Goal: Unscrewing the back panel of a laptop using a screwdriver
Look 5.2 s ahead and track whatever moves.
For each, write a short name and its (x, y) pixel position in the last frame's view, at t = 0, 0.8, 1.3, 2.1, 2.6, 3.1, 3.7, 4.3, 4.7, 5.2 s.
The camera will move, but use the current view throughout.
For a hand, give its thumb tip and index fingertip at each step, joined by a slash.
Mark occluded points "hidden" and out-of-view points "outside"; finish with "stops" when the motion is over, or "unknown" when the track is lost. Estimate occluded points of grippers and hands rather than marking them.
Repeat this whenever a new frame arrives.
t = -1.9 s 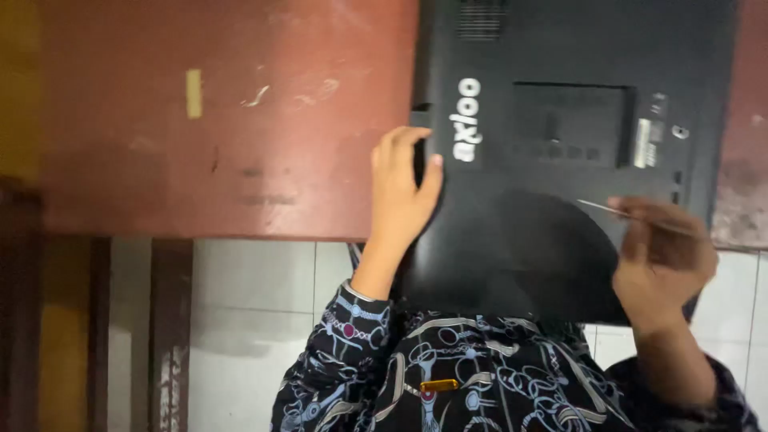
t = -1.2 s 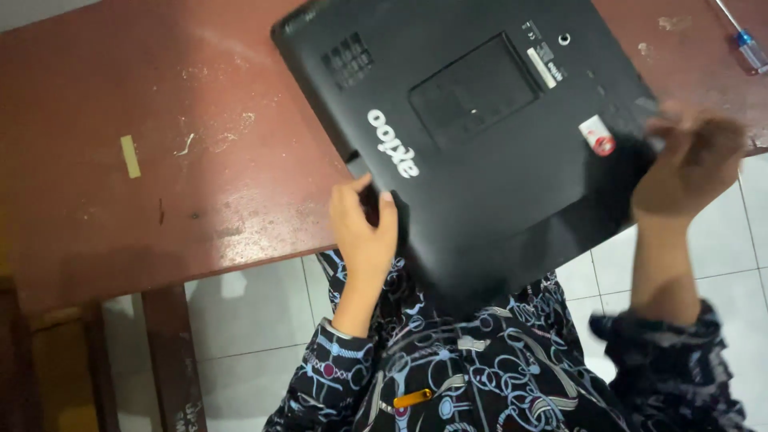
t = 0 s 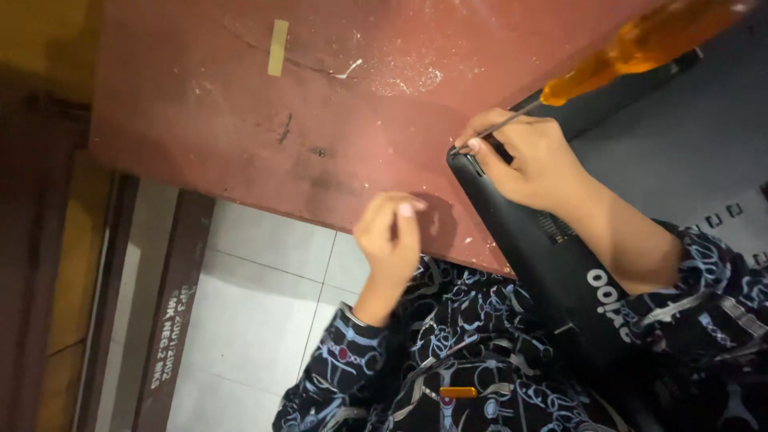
orange-handled screwdriver: (564, 89) (573, 84) (520, 142) (507, 145) (498, 153) (497, 160) (492, 153) (492, 143) (497, 150) (485, 150)
left hand: (401, 200)/(423, 211) (549, 98)/(611, 9) (529, 123)/(517, 125) (487, 160)/(491, 150) (490, 163)/(481, 159) (484, 167)/(478, 164) (479, 162)/(477, 159) (486, 157)/(478, 148) (478, 162)/(480, 155) (484, 163)/(472, 157)
right hand: (471, 137)/(463, 138) (478, 166)/(461, 153) (470, 168)/(456, 155) (467, 174)/(452, 161) (471, 176)/(465, 166) (463, 179)/(461, 164) (462, 173)/(457, 162) (461, 167)/(458, 146) (468, 166)/(467, 153) (472, 154)/(492, 179)

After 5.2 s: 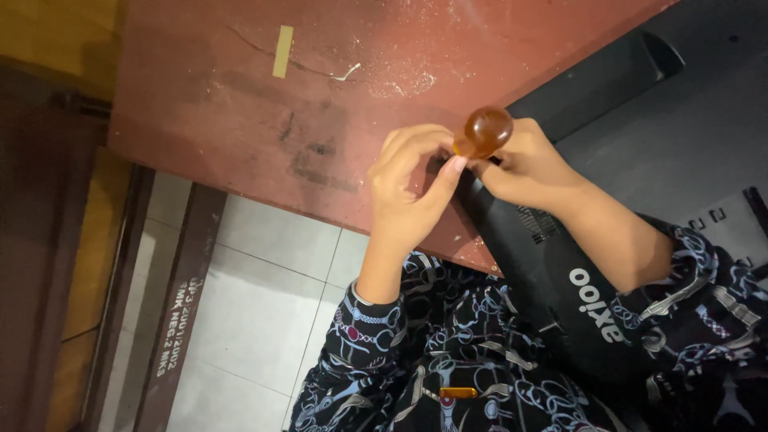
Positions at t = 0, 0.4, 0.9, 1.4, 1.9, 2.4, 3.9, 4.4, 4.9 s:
right hand: (461, 149)/(479, 172) (463, 166)/(466, 151) (461, 153)/(450, 147) (464, 153)/(463, 154) (452, 156)/(458, 156) (450, 160)/(451, 161) (455, 167)/(446, 153) (461, 160)/(456, 153) (466, 166)/(455, 153)

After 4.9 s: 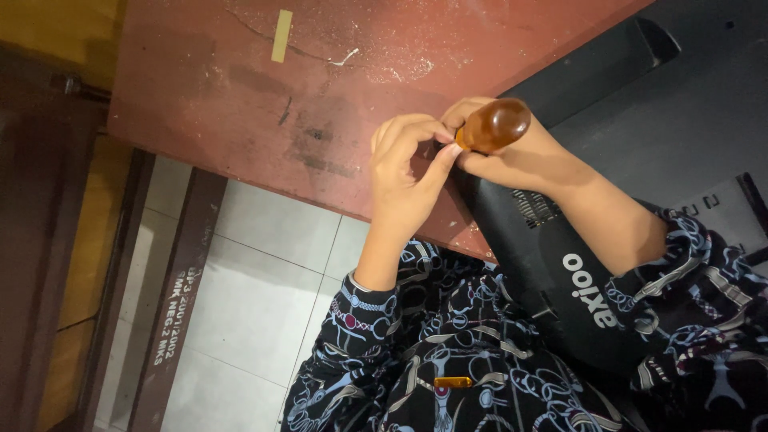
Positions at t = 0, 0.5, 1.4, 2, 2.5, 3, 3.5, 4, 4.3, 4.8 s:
orange-handled screwdriver: (473, 134) (481, 138) (453, 159) (463, 140) (458, 141) (454, 146) (465, 129) (510, 70) (541, 38) (552, 39)
left hand: (461, 144)/(449, 141) (460, 146)/(459, 137) (461, 150)/(455, 141) (455, 145)/(446, 143) (453, 145)/(446, 142) (454, 146)/(442, 144) (453, 144)/(444, 133) (406, 144)/(413, 134) (426, 148)/(424, 135) (443, 148)/(435, 131)
right hand: (463, 155)/(452, 141) (455, 159)/(447, 145) (439, 158)/(438, 144) (450, 153)/(441, 141) (451, 147)/(439, 144) (448, 145)/(441, 151) (445, 141)/(463, 152) (449, 129)/(450, 132) (454, 122)/(460, 126) (457, 117)/(456, 119)

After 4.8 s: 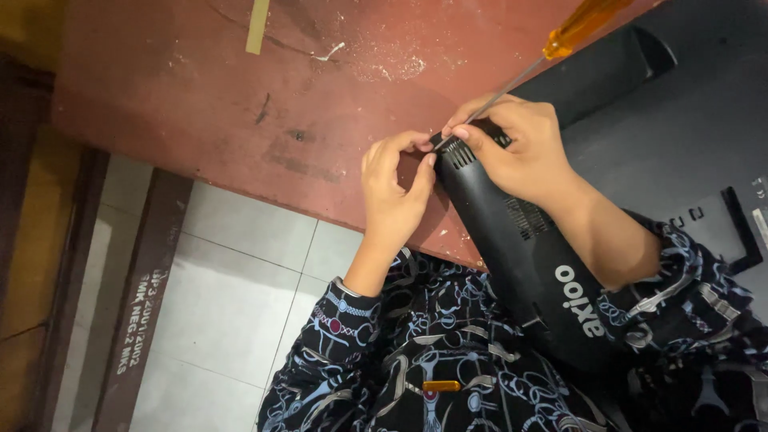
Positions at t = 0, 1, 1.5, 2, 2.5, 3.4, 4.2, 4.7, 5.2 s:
orange-handled screwdriver: (556, 47) (592, 15) (552, 51) (522, 77) (504, 94) (504, 92) (515, 90) (511, 89) (509, 89)
tiny black screw: (431, 148) (321, 146) (270, 137) hidden hidden hidden hidden hidden hidden
left hand: (434, 155)/(426, 137) (325, 151)/(324, 146) (273, 145)/(270, 121) (274, 139)/(278, 111) (276, 147)/(284, 117) (278, 152)/(284, 122) (284, 145)/(278, 136) (283, 143)/(281, 142) (278, 151)/(271, 134)
right hand: (451, 125)/(451, 127) (490, 85)/(494, 84) (494, 90)/(495, 88) (492, 93)/(497, 91) (497, 96)/(498, 92) (493, 93)/(496, 91) (500, 100)/(508, 90) (493, 98)/(498, 93) (492, 97)/(495, 91)

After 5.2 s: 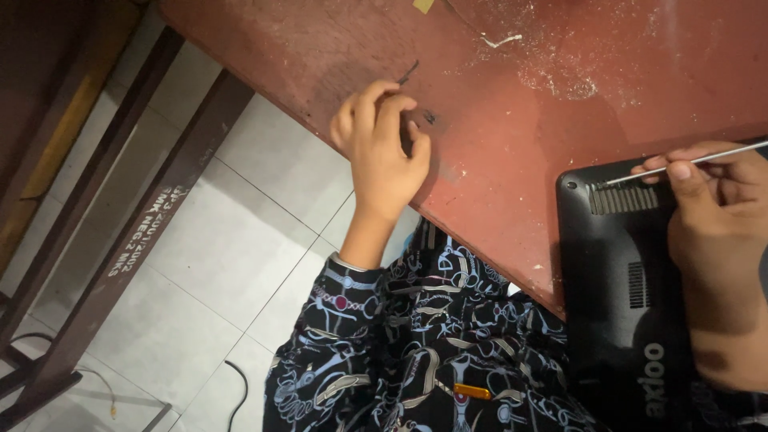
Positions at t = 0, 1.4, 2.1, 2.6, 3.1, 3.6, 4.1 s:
orange-handled screwdriver: (698, 160) (716, 154) (717, 154) (709, 156) (707, 156) (706, 155) outside
left hand: (409, 132)/(412, 112) (410, 127)/(422, 120) (410, 121)/(434, 98) (410, 116)/(426, 97) (414, 114)/(427, 96) (411, 111)/(421, 97) (425, 98)/(430, 79)
right hand: (673, 160)/(679, 155) (668, 157)/(675, 160) (668, 156)/(673, 158) (665, 160)/(669, 159) (665, 158)/(669, 160) (666, 157)/(670, 158) (694, 144)/(700, 149)

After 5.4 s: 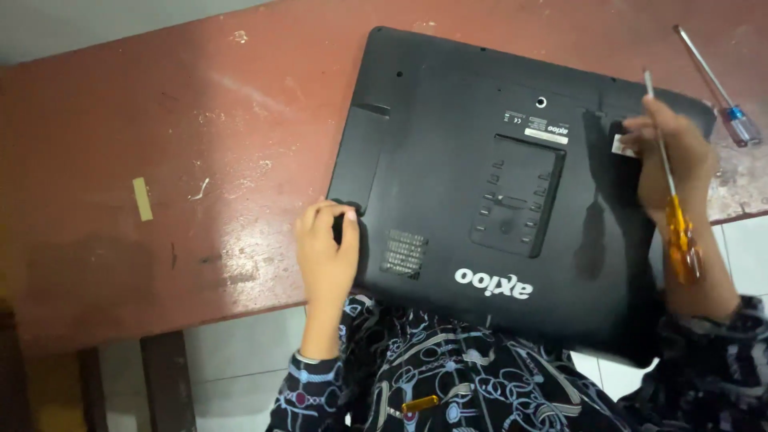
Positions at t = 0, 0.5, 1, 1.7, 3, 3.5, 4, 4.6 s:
black Axioo laptop: (514, 192) (563, 230) (552, 225) stops
orange-handled screwdriver: (671, 192) (644, 164) (448, 106) (449, 126) (408, 144) (400, 160) (399, 167) (412, 140)
left hand: (349, 215)/(350, 212) (339, 230)/(335, 220) (337, 230)/(341, 217) (349, 196)/(349, 156) (395, 193)/(396, 157) (396, 207)/(390, 165) (407, 218)/(382, 190) (392, 185)/(386, 167)
right hand: (651, 126)/(643, 104) (583, 184)/(568, 133) (414, 150)/(397, 159) (401, 163)/(406, 168) (408, 171)/(405, 173) (398, 171)/(388, 166) (407, 168)/(403, 166) (400, 161)/(417, 178)

